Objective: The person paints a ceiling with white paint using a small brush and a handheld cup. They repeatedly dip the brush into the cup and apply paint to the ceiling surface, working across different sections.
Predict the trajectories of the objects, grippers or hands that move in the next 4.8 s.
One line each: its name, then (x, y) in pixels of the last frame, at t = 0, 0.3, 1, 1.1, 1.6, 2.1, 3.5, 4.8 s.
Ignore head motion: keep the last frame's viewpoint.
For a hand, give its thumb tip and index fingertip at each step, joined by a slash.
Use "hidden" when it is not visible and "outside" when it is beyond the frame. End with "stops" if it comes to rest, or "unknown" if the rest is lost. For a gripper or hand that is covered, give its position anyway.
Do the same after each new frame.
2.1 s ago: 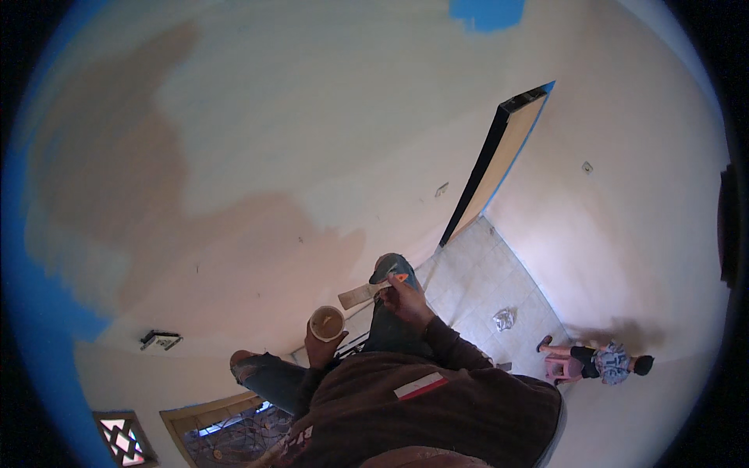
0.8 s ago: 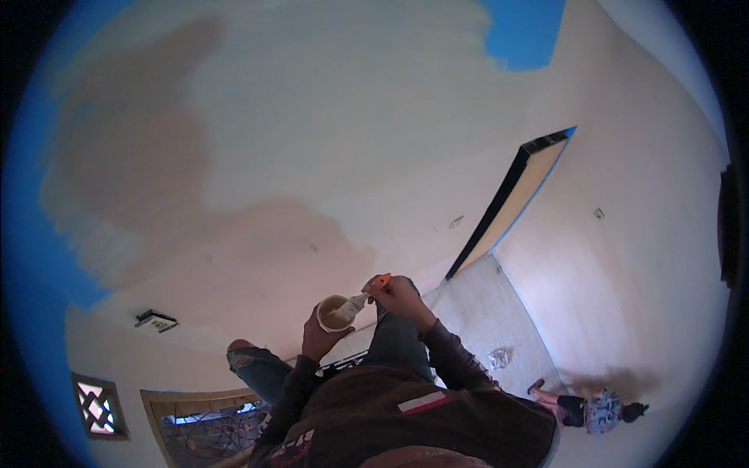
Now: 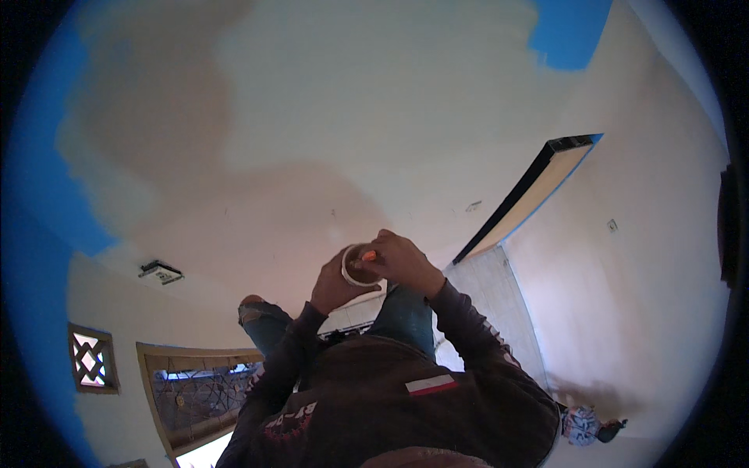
white plastic paint cup: (359, 266) (362, 262) (365, 250) (362, 249) (367, 249) (371, 250) (354, 248) (325, 276)
paintbrush with orange-tipped handle: (364, 259) (370, 250) (399, 232) (404, 230) (406, 241) (409, 241) (394, 244) (564, 34)
left hand: (379, 286)/(363, 248) (381, 282)/(366, 241) (383, 275)/(362, 230) (382, 274)/(360, 230) (385, 275)/(364, 231) (388, 276)/(368, 232) (371, 267)/(353, 236) (342, 290)/(322, 269)
right hand: (362, 268)/(368, 256) (364, 258)/(374, 246) (414, 214)/(411, 220) (424, 210)/(418, 219) (427, 218)/(424, 230) (437, 213)/(428, 234) (418, 229)/(407, 241) (579, 42)/(568, 42)

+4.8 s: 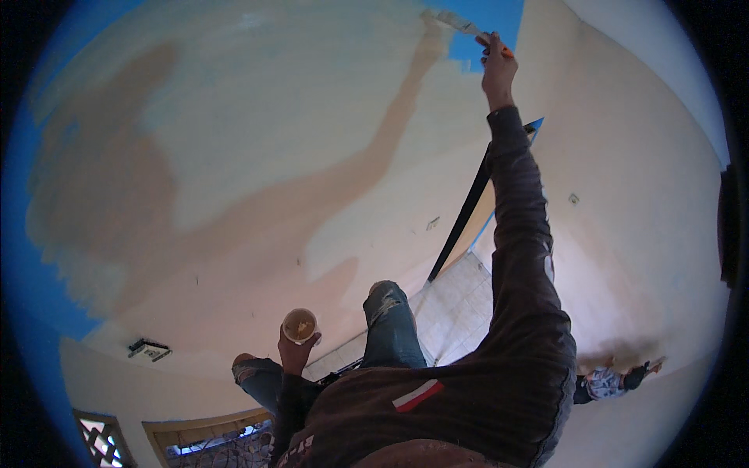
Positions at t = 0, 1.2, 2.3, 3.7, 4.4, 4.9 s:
paintbrush with orange-tipped handle: (474, 32) (370, 13) (480, 24) (326, 14) (465, 24) (417, 11)
right hand: (491, 35)/(480, 38) (366, 14)/(371, 12) (479, 20)/(481, 21) (330, 17)/(333, 7) (470, 23)/(469, 24) (411, 13)/(416, 11)

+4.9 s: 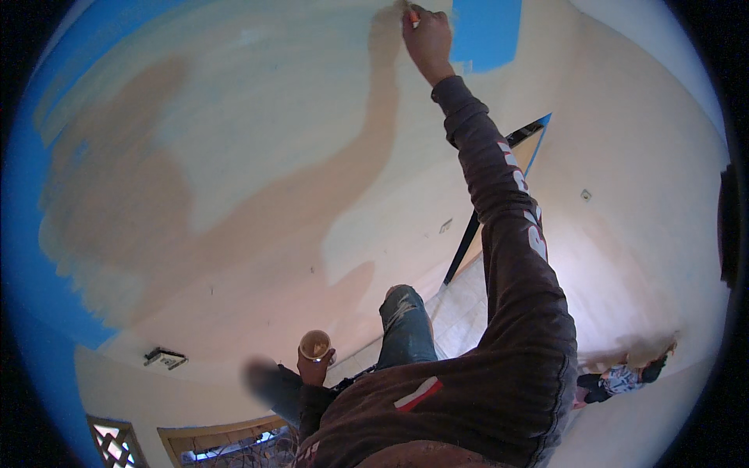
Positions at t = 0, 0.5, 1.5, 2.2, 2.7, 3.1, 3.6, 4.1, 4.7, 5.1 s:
paintbrush with orange-tipped handle: (410, 13) (350, 11) (413, 28) outside outside (308, 4) outside outside outside outside
right hand: (404, 15)/(409, 13) (358, 16)/(357, 7) (412, 31)/(416, 26) outside outside (317, 3)/outside outside outside outside outside

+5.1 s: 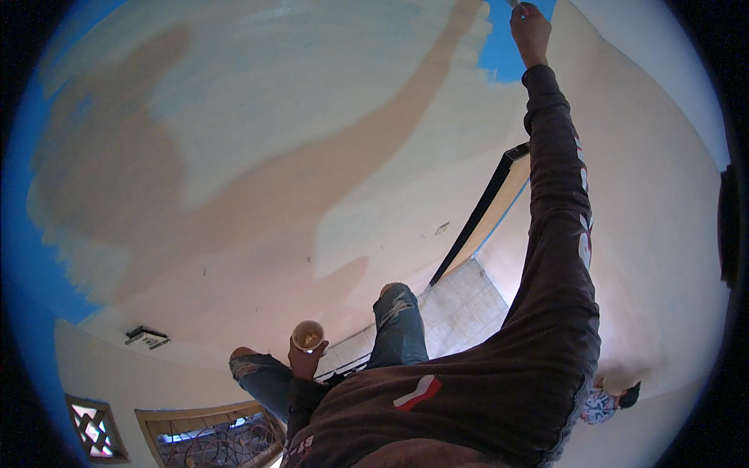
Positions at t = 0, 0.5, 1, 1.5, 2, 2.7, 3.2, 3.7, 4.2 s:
paintbrush with orange-tipped handle: (515, 6) (497, 3) outside outside outside outside outside outside hidden
right hand: (521, 5)/(521, 8) (499, 4)/(499, 9) outside outside outside outside outside outside outside

